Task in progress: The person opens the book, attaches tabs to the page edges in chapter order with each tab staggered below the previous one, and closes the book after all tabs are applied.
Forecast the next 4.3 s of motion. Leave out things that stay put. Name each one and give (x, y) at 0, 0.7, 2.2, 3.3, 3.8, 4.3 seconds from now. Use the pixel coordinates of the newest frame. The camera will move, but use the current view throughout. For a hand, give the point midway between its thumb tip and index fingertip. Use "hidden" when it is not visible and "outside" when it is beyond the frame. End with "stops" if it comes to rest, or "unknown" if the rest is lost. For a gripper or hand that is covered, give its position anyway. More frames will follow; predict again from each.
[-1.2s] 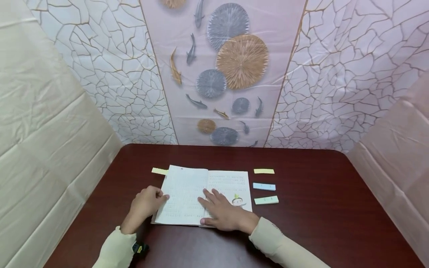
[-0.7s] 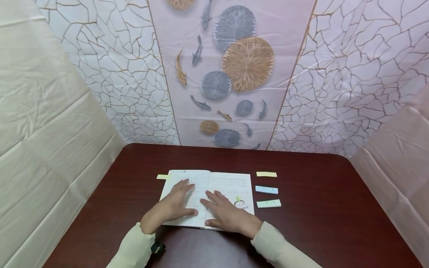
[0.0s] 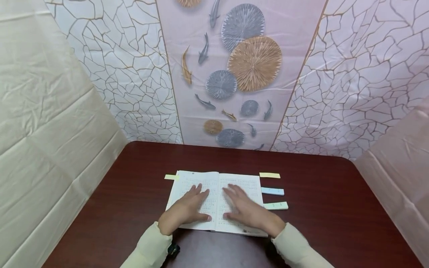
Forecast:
left hand: (214, 203) (214, 202) (223, 185) (183, 186) (194, 185) (212, 201)
right hand: (228, 200) (253, 192) (234, 186) (217, 203) stops

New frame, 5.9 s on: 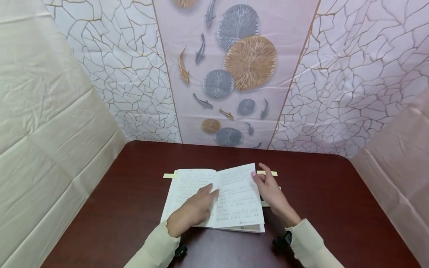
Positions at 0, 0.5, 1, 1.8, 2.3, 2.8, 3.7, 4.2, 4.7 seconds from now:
left hand: (217, 198) (227, 197) (220, 186) (183, 182) (188, 175) (210, 197) stops
right hand: (258, 169) (246, 178) (235, 182) (215, 204) (213, 206) (213, 205) (252, 191) (251, 194) (255, 190)

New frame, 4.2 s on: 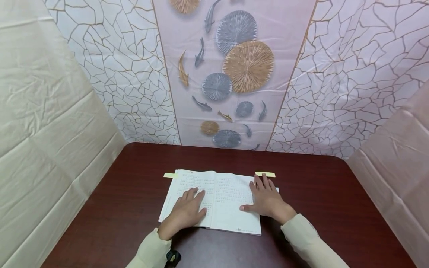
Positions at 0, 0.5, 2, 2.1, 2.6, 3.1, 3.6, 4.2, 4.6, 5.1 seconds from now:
left hand: (209, 199) (210, 199) (222, 193) (215, 185) (192, 182) (179, 196) (197, 197) (210, 205) (210, 206) unknown
right hand: (249, 194) (253, 190) (232, 190) (228, 192) (218, 200) (211, 209) (211, 211) (215, 207) (245, 189) (250, 193)

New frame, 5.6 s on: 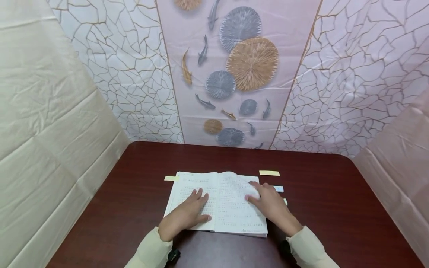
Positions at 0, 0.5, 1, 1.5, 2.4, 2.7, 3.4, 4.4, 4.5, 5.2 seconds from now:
right hand: (251, 188) (253, 181) (231, 197) (228, 196) (217, 212) (217, 212) (217, 212) (256, 188) (255, 189) (256, 179)

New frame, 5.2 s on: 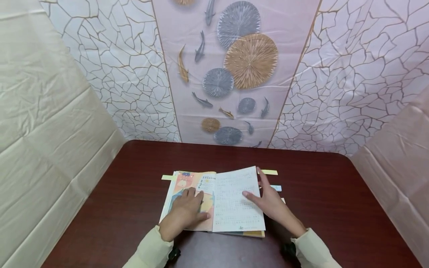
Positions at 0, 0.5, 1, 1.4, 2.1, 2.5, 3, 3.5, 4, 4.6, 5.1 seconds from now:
left hand: (211, 204) (221, 204) (214, 180) (203, 179) (180, 193) (190, 181) (212, 203) stops
right hand: (254, 179) (246, 182) (225, 195) (217, 202) (214, 214) (213, 215) (212, 215) (217, 210) (251, 186) (251, 188) (260, 173)

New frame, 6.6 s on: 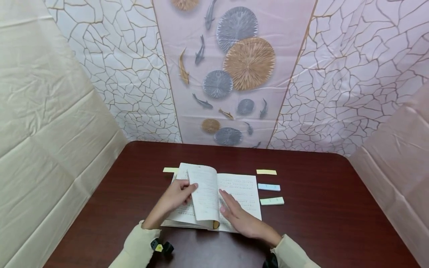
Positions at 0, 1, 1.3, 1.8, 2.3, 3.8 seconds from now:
left hand: (200, 189) (179, 188) (185, 180) (206, 199) (210, 201) (211, 202)
right hand: (224, 196) (214, 208) (213, 208) (214, 209) (215, 209) (250, 188)

